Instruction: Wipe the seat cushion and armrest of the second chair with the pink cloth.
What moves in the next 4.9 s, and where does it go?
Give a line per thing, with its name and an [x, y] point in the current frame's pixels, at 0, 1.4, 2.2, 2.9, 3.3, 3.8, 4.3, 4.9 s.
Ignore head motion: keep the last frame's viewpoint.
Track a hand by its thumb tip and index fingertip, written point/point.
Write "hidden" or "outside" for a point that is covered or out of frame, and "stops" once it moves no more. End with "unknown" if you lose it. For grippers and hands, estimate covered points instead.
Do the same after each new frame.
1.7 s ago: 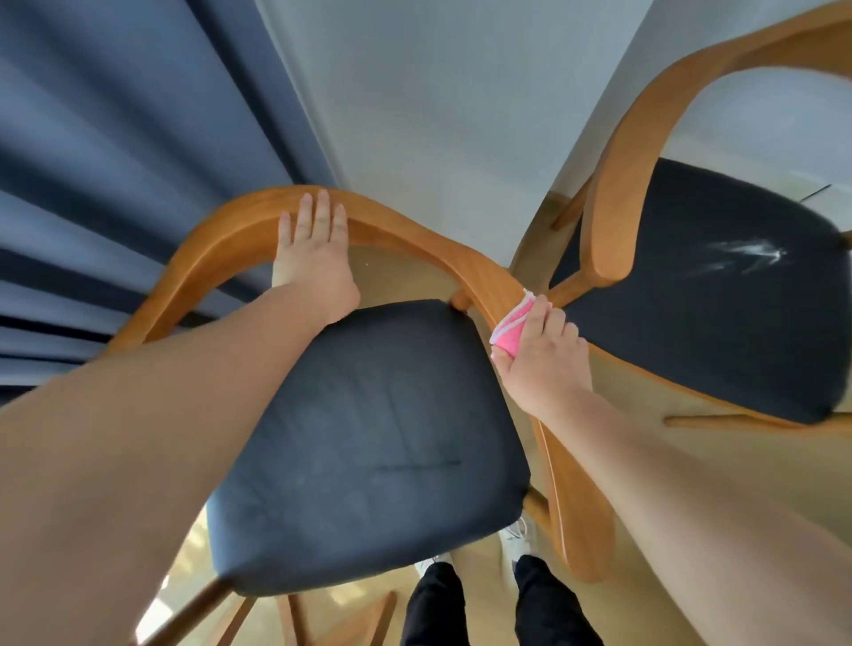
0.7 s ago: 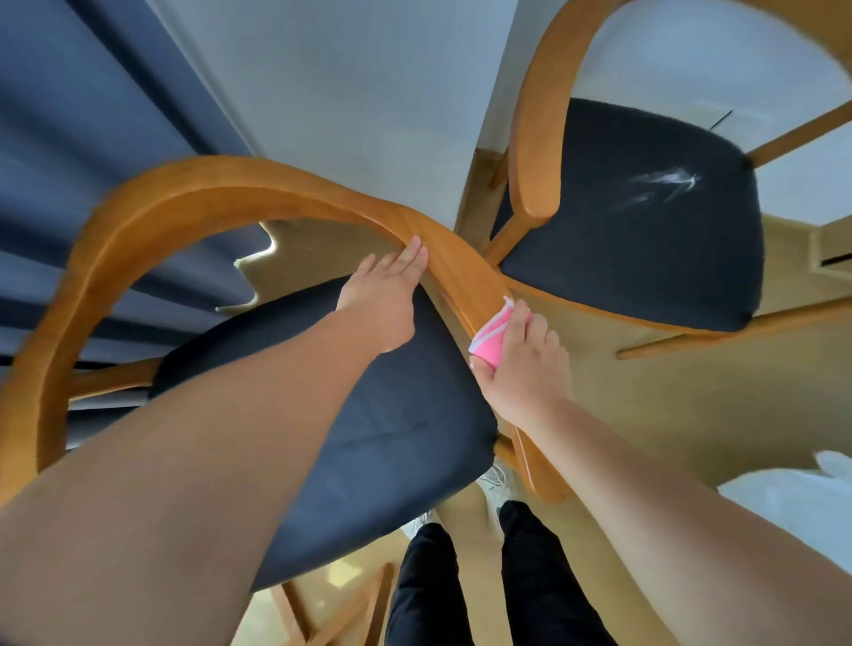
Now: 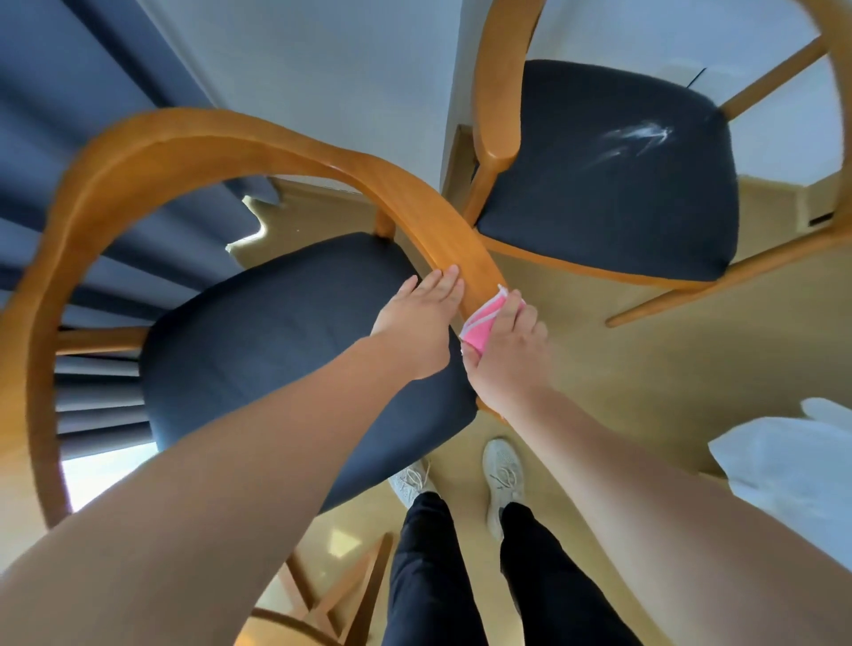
pink cloth with white trim: [485, 321] [428, 537] [197, 300] [123, 229] [225, 187] [296, 181] [115, 235] [264, 187]
left hand: [429, 330]/[459, 270] [405, 531]/[399, 540] [226, 419]/[216, 380] [318, 366]/[289, 347] [327, 370]/[297, 351] stops
right hand: [464, 344]/[521, 292] [422, 567]/[348, 445] [245, 288]/[189, 294] [165, 204]/[114, 233] [254, 174]/[209, 195] [327, 164]/[287, 188] [147, 197]/[100, 235] [286, 180]/[254, 185]

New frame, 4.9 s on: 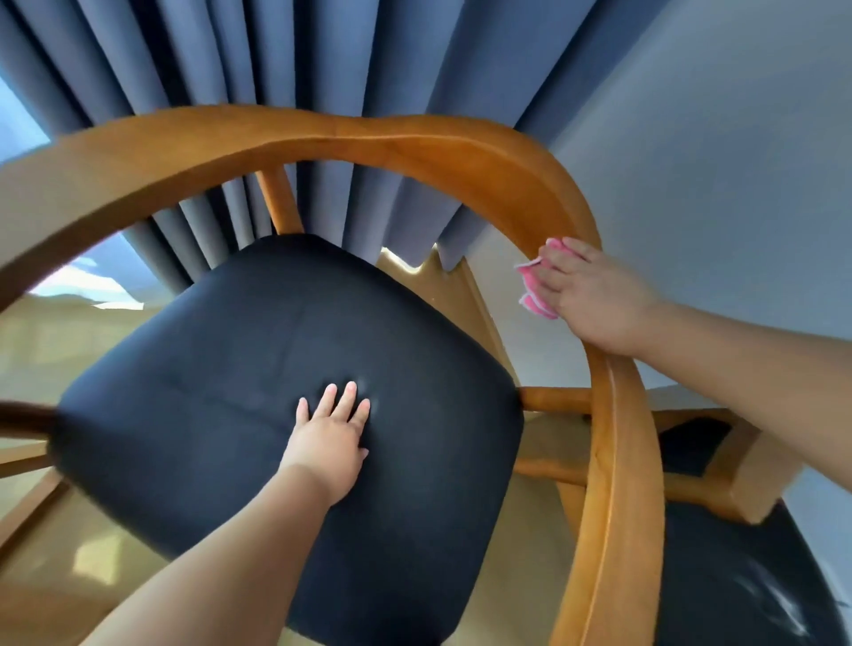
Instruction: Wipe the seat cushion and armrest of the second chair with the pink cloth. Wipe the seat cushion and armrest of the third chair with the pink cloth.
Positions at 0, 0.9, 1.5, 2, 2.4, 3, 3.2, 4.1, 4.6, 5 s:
pink cloth with white trim: [539, 281] [688, 497] hidden hidden hidden outside outside [733, 563] [670, 516] [654, 491]
left hand: [364, 441]/[364, 393] [616, 522]/[704, 376] unknown
right hand: [564, 300]/[530, 270] [744, 519]/[699, 410] unknown

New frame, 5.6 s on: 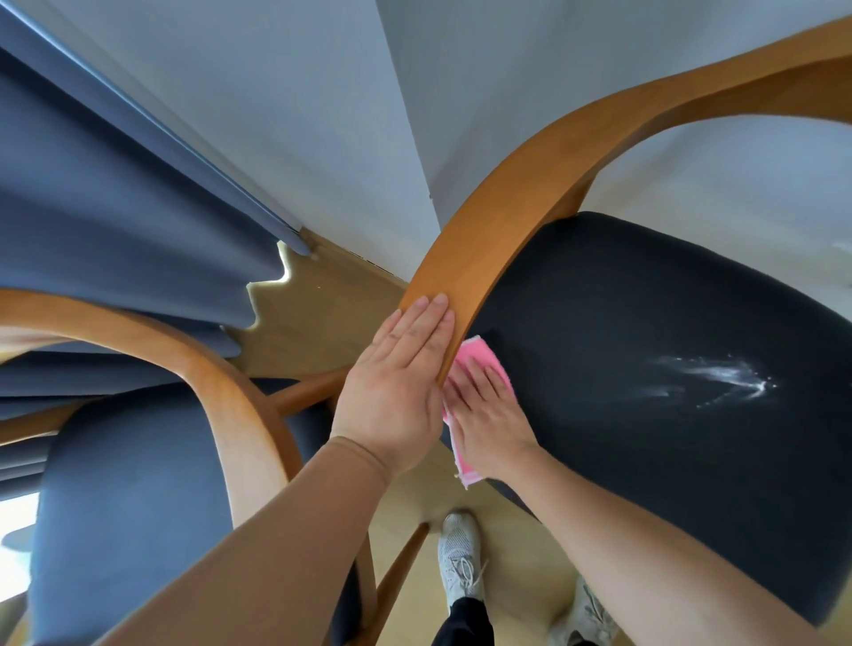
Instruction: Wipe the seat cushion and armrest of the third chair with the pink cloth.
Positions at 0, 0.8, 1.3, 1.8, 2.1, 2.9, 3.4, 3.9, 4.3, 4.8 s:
pink cloth with white trim: [475, 397] [499, 432] [505, 315] [528, 394] [535, 421] [562, 275] [555, 429] [599, 266] [613, 293] [574, 440]
left hand: [438, 351]/[449, 313] [434, 358]/[448, 310] [430, 358]/[446, 310] [435, 365]/[446, 311] [437, 367]/[453, 310] [437, 364]/[455, 311] [436, 365]/[455, 315] [436, 364]/[455, 314] [437, 364]/[454, 313] [448, 381]/[466, 313]
right hand: [450, 446]/[451, 375] [485, 467]/[488, 416] [473, 308]/[482, 281] [506, 404]/[525, 359] [513, 429]/[529, 387] [537, 272]/[556, 243] [531, 435]/[554, 402] [576, 247]/[603, 223] [590, 284]/[619, 262] [549, 439]/[578, 400]

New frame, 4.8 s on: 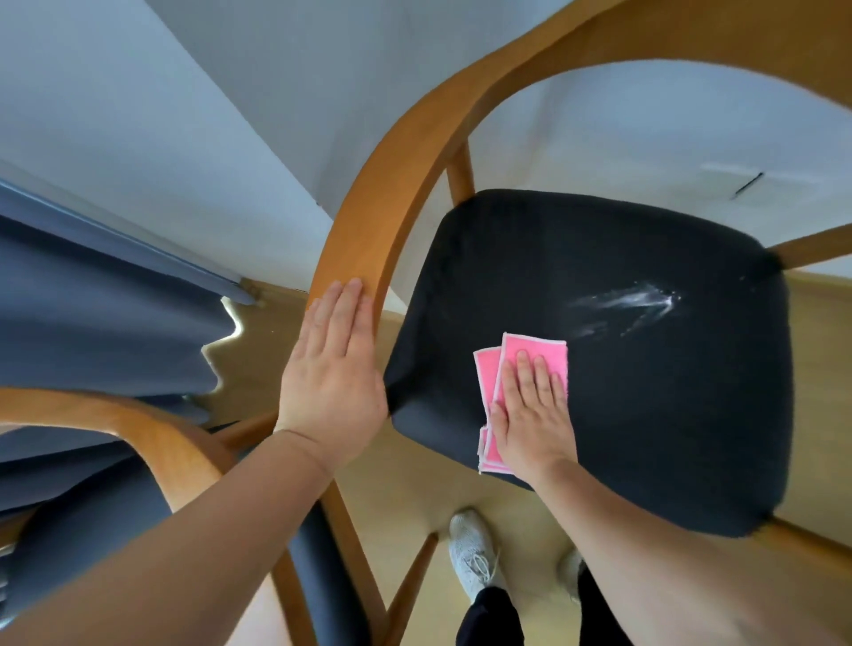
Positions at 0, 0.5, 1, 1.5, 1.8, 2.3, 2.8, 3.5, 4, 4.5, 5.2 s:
pink cloth with white trim: [522, 396] [519, 388] [538, 242] [575, 272] [567, 407] [571, 372] [611, 240] [623, 427] [630, 387] [649, 249] [688, 454]
left hand: [371, 362]/[370, 296] [431, 406]/[447, 351] [434, 411]/[449, 351] [435, 417]/[451, 354] [435, 401]/[447, 354] [493, 371]/[491, 339] [504, 381]/[489, 342] [506, 379]/[491, 339] [521, 387]/[540, 342] [537, 381]/[540, 347] [561, 393]/[540, 347]
right hand: [500, 401]/[517, 358] [496, 387]/[515, 345] [518, 231]/[529, 198] [554, 267]/[571, 234] [550, 407]/[566, 364] [556, 362]/[569, 322] [599, 216]/[609, 188] [603, 424]/[627, 385] [612, 374]/[633, 338] [639, 226]/[650, 199] [669, 442]/[699, 409]

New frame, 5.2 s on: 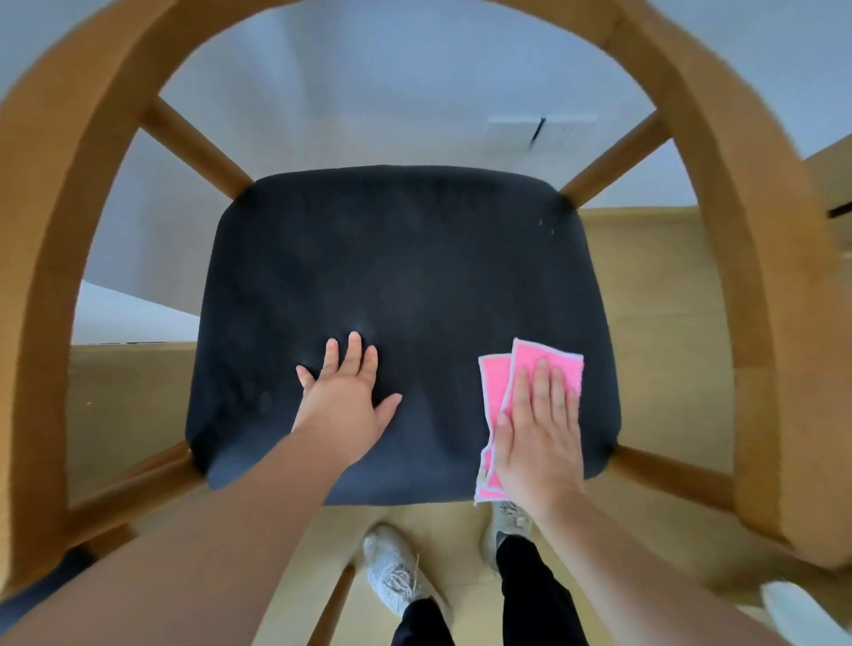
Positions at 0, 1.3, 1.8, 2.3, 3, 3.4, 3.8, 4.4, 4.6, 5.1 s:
pink cloth with white trim: [528, 413] [517, 227] [568, 403] [565, 412] [377, 418] [276, 423] [266, 429] [238, 598] outside hidden
left hand: [394, 389]/[367, 343] [397, 396]/[407, 359] [397, 399]/[406, 359] [312, 475]/[325, 433] [246, 556]/[253, 498] [211, 606]/[217, 540] [200, 623]/[203, 558] outside unknown
right hand: [509, 407]/[531, 364] [501, 206]/[516, 175] [557, 392]/[579, 353] [549, 406]/[575, 368] [346, 421]/[364, 366] [240, 448]/[252, 379] [253, 477]/[241, 394] [212, 582]/[283, 580] unknown

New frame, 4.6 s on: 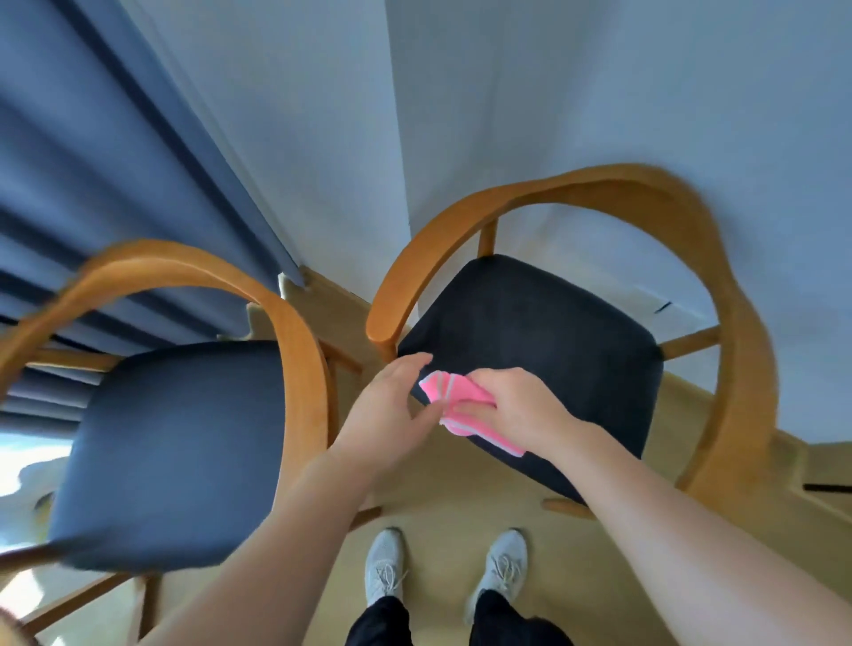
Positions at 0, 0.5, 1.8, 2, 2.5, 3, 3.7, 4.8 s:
pink cloth with white trim: [465, 406] [549, 418] [388, 300] [392, 307] [382, 302] [391, 303] [424, 259] [496, 208]
left hand: [449, 397]/[435, 350] [498, 395]/[506, 396] [359, 289]/[354, 272] [365, 297]/[360, 281] [327, 315]/[329, 303] [345, 313]/[350, 303] [400, 275]/[390, 270] [450, 250]/[456, 228]
right hand: [445, 405]/[474, 413] [557, 437]/[537, 388] [417, 302]/[421, 283] [417, 306]/[421, 286] [366, 326]/[356, 322] [375, 290]/[382, 291] [412, 241]/[419, 246] [488, 184]/[498, 197]

